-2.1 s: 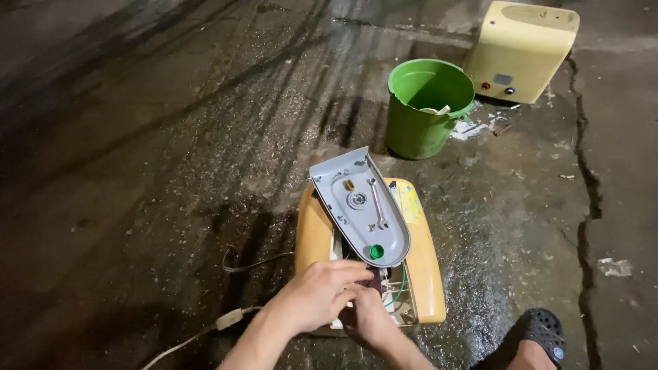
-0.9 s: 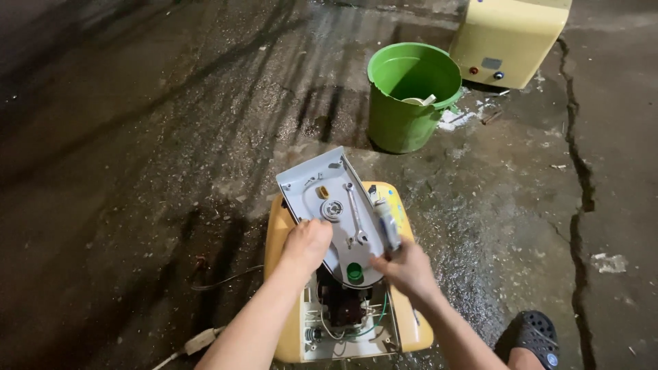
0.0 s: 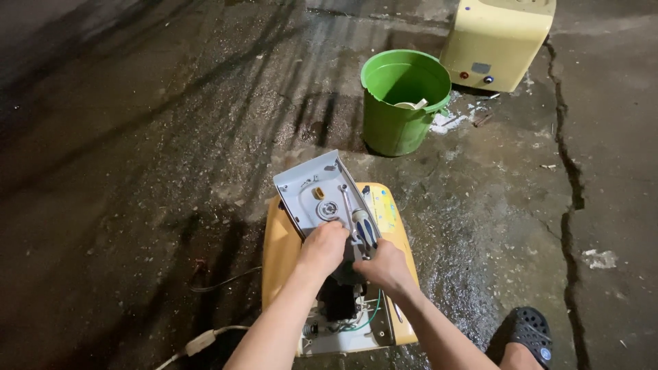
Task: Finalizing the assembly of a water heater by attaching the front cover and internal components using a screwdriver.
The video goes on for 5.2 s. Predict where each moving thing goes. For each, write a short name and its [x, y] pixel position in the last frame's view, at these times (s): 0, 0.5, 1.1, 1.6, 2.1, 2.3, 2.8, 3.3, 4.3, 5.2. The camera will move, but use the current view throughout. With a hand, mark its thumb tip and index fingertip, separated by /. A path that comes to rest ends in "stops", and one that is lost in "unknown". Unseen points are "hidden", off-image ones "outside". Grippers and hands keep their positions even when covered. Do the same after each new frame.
screwdriver with grey and blue handle: [368, 237] [413, 237] [392, 246] [340, 218] [333, 216] [332, 217] [337, 212] [337, 212] [337, 212] [333, 200]
small green bottle cap holding screws: [348, 267] [348, 267] [348, 267] [319, 233] [310, 215] [317, 216] [336, 219] [350, 266] [386, 253] [375, 250]
left hand: [342, 241]/[344, 242] [336, 248]/[340, 248] [340, 258]/[348, 254] [328, 240]/[323, 231] [314, 222]/[307, 221] [322, 228]/[308, 223] [350, 230]/[344, 212] [343, 249]/[361, 247] [334, 246]/[322, 255] [345, 210]/[324, 202]
right hand: [354, 268]/[367, 257] [397, 256]/[404, 257] [372, 262]/[379, 267] [342, 238]/[346, 220] [335, 235]/[342, 216] [344, 230]/[351, 217] [362, 203]/[349, 208] [364, 242]/[338, 238] [384, 241]/[376, 232] [380, 236]/[363, 231]

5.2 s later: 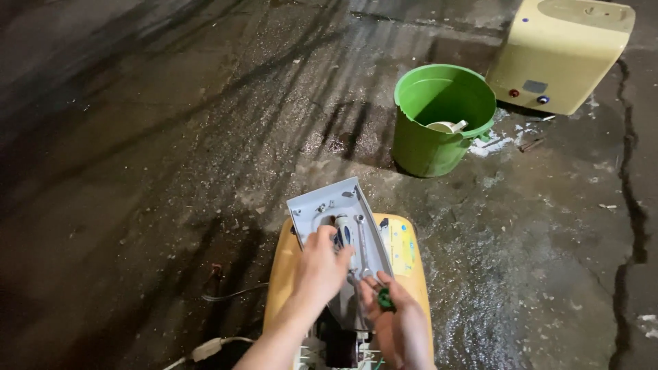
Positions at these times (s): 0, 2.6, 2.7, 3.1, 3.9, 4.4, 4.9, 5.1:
screwdriver with grey and blue handle: [344, 238] hidden hidden hidden [531, 337] stops
small green bottle cap holding screws: [386, 299] [580, 298] [548, 267] [410, 231] [383, 275] [375, 268] stops
left hand: [357, 250]/[337, 236] [395, 218]/[387, 220] [350, 207]/[341, 198] [337, 197]/[338, 208] [350, 227]/[353, 219] [370, 253]/[378, 252] [354, 255]/[366, 251] [372, 268]/[381, 264]
right hand: [393, 283]/[376, 273] [588, 273]/[580, 270] [554, 243]/[543, 235] [417, 212]/[408, 211] [397, 248]/[372, 256] [391, 243]/[368, 249] [377, 257]/[360, 251] [380, 256]/[361, 248]

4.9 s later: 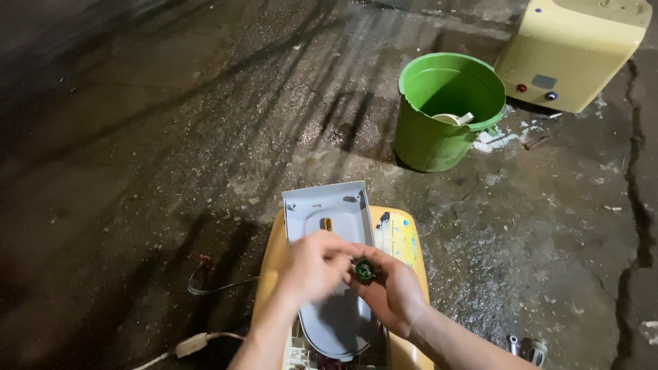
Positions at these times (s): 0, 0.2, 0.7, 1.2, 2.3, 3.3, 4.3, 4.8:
small green bottle cap holding screws: [364, 270] [366, 271] [371, 273] [383, 261] [387, 264] [375, 264] [455, 261] hidden
left hand: [344, 254]/[357, 249] [363, 268]/[373, 264] [358, 275]/[361, 276] [332, 270]/[333, 261] [309, 216]/[324, 202] [335, 198]/[346, 202] [329, 293]/[332, 282] [271, 289]/[274, 283]
right hand: [369, 255]/[350, 248] [373, 255]/[351, 245] [375, 259]/[359, 247] [395, 253]/[382, 240] [397, 252]/[385, 238] [387, 253]/[373, 242] [464, 262]/[459, 251] unknown

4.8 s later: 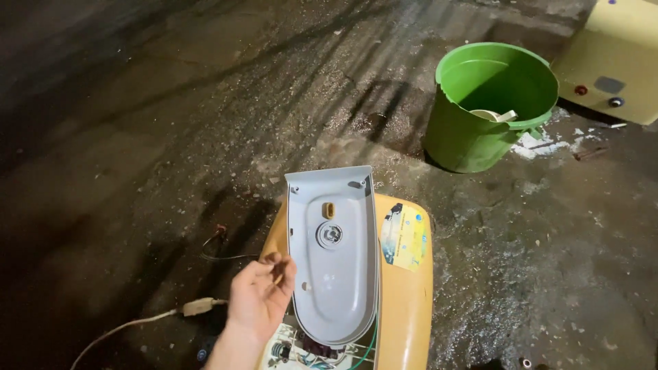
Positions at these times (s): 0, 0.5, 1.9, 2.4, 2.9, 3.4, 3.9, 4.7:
tan heater front cover with grey inside: [332, 253] [334, 254] [317, 289] [302, 311] [313, 328] [334, 301] [343, 301] [327, 314]
left hand: [274, 262]/[278, 257] [314, 291]/[309, 293] [335, 351]/[332, 344] [252, 283]/[277, 270] [325, 255]/[308, 246] [329, 292]/[318, 267] [317, 298]/[310, 274] [309, 307]/[296, 281]

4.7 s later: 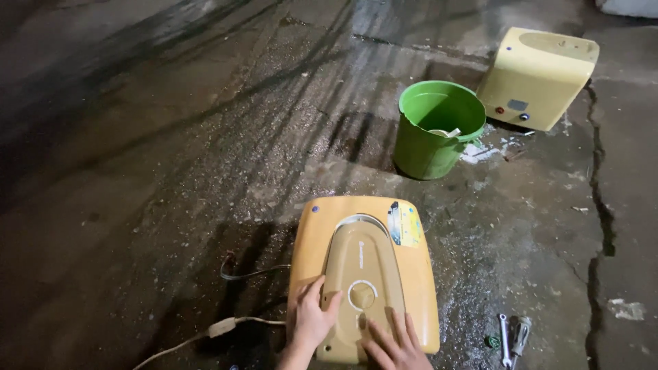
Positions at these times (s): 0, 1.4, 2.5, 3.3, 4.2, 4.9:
tan heater front cover with grey inside: [362, 286] [363, 275] [363, 275] [363, 279] [360, 275] [363, 269]
left hand: [339, 291]/[322, 276] [344, 355]/[320, 287] [349, 261]/[331, 240] [344, 253]/[348, 228] [341, 356]/[327, 289] [338, 345]/[330, 282]
right hand: [365, 350]/[362, 335] [384, 350]/[389, 302] [368, 364]/[360, 282] [369, 332]/[355, 293] [385, 355]/[373, 306] [344, 283]/[347, 247]

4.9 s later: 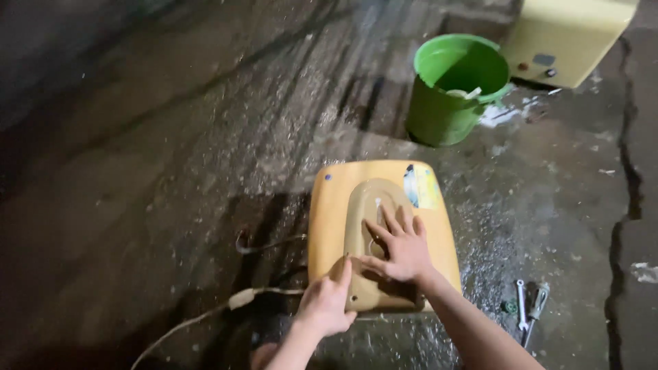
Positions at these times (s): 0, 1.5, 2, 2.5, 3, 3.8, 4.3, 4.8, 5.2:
left hand: [357, 316]/[346, 255] [367, 317]/[342, 258] [375, 312]/[348, 256] [374, 310]/[346, 247] [394, 307]/[377, 258] [438, 276]/[426, 286] [396, 266]/[391, 286] [390, 261]/[387, 273] [386, 265]/[380, 282]
right hand: [362, 256]/[363, 220] [394, 315]/[397, 267] [402, 326]/[390, 261] [354, 228]/[373, 195] [373, 208]/[371, 183] [387, 210]/[382, 184] [395, 265]/[392, 208] [518, 206]/[530, 199] [514, 319]/[513, 303]

